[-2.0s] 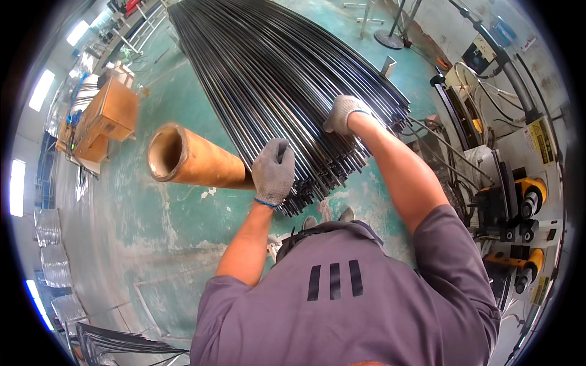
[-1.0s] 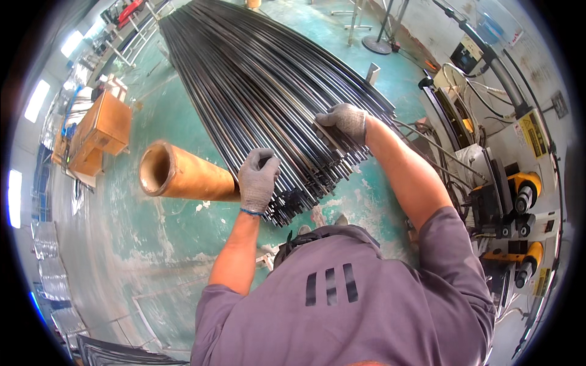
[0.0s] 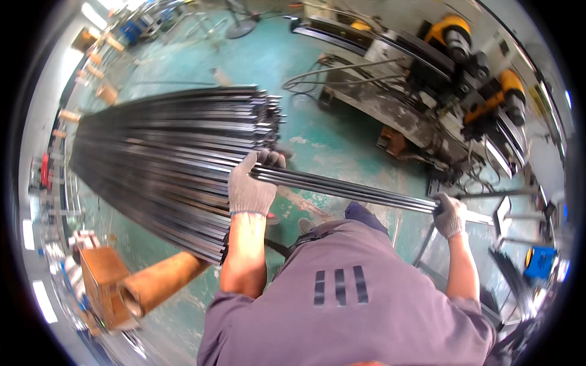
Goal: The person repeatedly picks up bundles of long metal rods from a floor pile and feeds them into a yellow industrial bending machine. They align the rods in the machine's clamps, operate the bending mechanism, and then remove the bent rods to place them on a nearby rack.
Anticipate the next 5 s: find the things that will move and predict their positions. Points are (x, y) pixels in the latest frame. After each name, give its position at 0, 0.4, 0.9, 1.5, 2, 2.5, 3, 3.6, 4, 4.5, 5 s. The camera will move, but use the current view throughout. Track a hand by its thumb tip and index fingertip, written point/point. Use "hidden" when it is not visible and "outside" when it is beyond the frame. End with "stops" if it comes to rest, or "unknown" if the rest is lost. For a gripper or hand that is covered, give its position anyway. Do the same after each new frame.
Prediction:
bundle of dark metal rods: (275, 176) (323, 169) (367, 133) (432, 120) (442, 122) (434, 132) (437, 138) (432, 126) (423, 91) (430, 98) (453, 102)
left hand: (259, 154)/(265, 155) (272, 68)/(279, 65) outside (341, 22)/(351, 29) (331, 13)/(340, 15) (336, 16)/(345, 19) (345, 21)/(351, 23) (276, 12)/(286, 12) (238, 9)/(243, 10) (246, 15)/(246, 13) (225, 6)/(234, 9)
right hand: (440, 207)/(439, 198) (473, 206)/(478, 198) (475, 167)/(471, 163) (486, 107)/(481, 108) (489, 110)/(485, 111) (488, 111)/(486, 112) (474, 119)/(473, 117) (502, 138)/(493, 132) (450, 183)/(441, 179) (443, 210)/(444, 204) (429, 164)/(427, 168)

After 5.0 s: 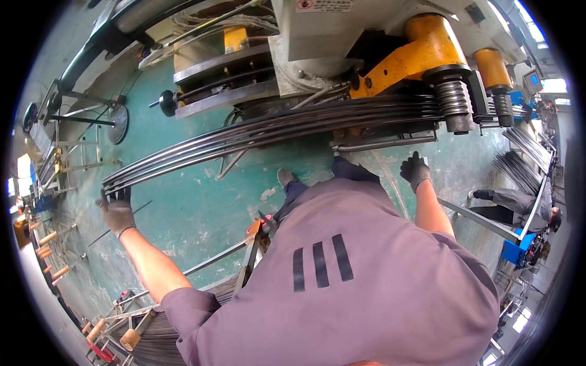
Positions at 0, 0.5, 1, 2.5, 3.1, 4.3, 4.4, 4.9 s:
bundle of dark metal rods: (421, 108) (373, 135) (373, 135) (420, 85) (428, 84) (430, 78) (429, 76) (423, 73)
left hand: (98, 200)/(105, 185) (217, 185)/(227, 175) (257, 147)/(260, 140) outside unknown
right hand: (407, 157)/(406, 159) (394, 154)/(394, 156) (409, 156)/(405, 161) (461, 81)/(458, 81) (456, 78)/(451, 78) (456, 73)/(448, 71) (455, 73)/(447, 70) (449, 71)/(441, 69)

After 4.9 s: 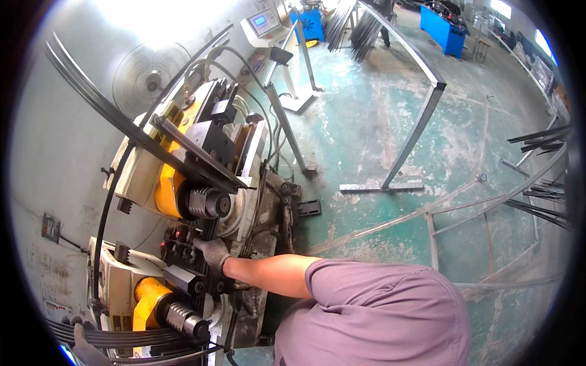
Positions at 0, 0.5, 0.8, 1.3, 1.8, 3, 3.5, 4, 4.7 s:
bundle of dark metal rods: (203, 258) (213, 274) (214, 278) (215, 280) (252, 269) (408, 62) hidden hidden hidden
left hand: (86, 329)/(79, 322) (88, 342)/(75, 326) (88, 342)/(76, 327) (91, 349)/(82, 338) outside (367, 184)/(361, 184) (373, 263)/(367, 263) outside outside
right hand: (195, 241)/(194, 247) (205, 247)/(206, 250) (207, 249)/(207, 252) (207, 255)/(205, 256) (240, 253)/(241, 257) (415, 58)/(414, 56) (395, 172)/(393, 169) (342, 346)/(326, 346) outside

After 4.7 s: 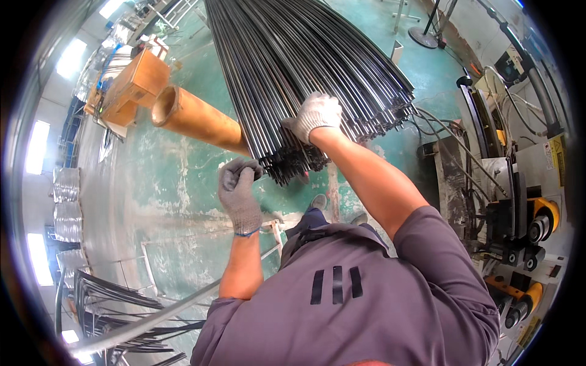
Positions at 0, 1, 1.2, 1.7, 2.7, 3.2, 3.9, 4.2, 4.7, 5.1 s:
bundle of dark metal rods: hidden hidden (291, 60) (300, 65) (387, 199) (450, 213) (481, 244) (483, 254) (483, 256) (477, 255)
left hand: (250, 169)/(246, 159) (269, 132)/(271, 124) (275, 130)/(278, 122) (300, 113)/(304, 108) (441, 99)/(444, 98) (506, 149)/(509, 155) (498, 116)/(498, 128) (492, 101)/(496, 111) (499, 118)/(502, 126) (493, 106)/(496, 111)
right hand: (289, 121)/(324, 102) (314, 109)/(327, 112) (313, 102)/(326, 111) (329, 107)/(341, 126) (422, 349)/(430, 347) (468, 312)/(469, 309) (506, 280)/(502, 279) (507, 291)/(505, 289) (507, 280)/(505, 278) (497, 277)/(497, 279)

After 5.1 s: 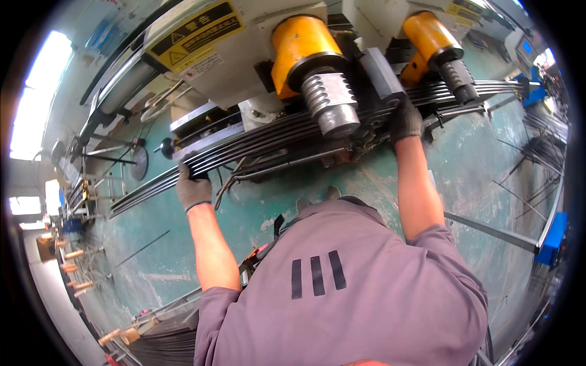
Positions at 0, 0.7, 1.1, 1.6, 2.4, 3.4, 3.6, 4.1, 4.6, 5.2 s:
bundle of dark metal rods: (362, 112) (343, 119) (299, 132) (329, 122) (346, 175) (346, 175) (361, 93) (339, 94) (349, 88) (349, 90)
left hand: (181, 163)/(186, 153) (165, 184)/(176, 169) (125, 211)/(128, 200) (116, 214)/(123, 203) (227, 211)/(230, 204) (172, 185)/(186, 171) (151, 184)/(166, 168) (78, 142)/(91, 126) outside outside
right hand: (394, 98)/(396, 93) (430, 89)/(417, 92) (426, 148)/(411, 147) (413, 192)/(405, 194) (383, 158)/(382, 165) (426, 113)/(415, 108) (424, 78)/(413, 74) (408, 71)/(402, 72) (402, 71)/(395, 73) (408, 71)/(402, 71)

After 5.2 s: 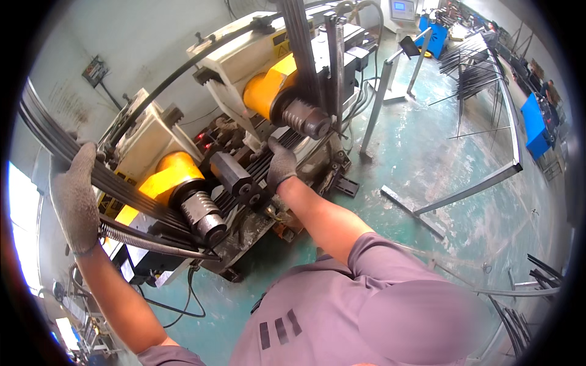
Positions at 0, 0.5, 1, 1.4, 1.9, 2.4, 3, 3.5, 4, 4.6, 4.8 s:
bundle of dark metal rods: (249, 178) (252, 177) (255, 173) (258, 170) (262, 175) (256, 192) (256, 198) (419, 205) (509, 184) hidden hidden
left hand: (88, 147)/(86, 145) (70, 135)/(73, 120) (79, 131)/(72, 125) (64, 127)/(59, 125) (62, 142)/(56, 137) (57, 161)/(57, 153) (41, 209)/(42, 194) (205, 326)/(210, 310) (390, 250)/(390, 248) (368, 290)/(359, 287) (346, 348)/(336, 347)
right hand: (272, 138)/(268, 142) (273, 138)/(268, 142) (268, 140)/(263, 143) (274, 140)/(268, 144) (272, 151)/(265, 152) (271, 157)/(267, 156) (276, 158)/(273, 159) (450, 174)/(442, 179) (514, 169)/(515, 171) (449, 186)/(452, 177) (404, 238)/(401, 227)

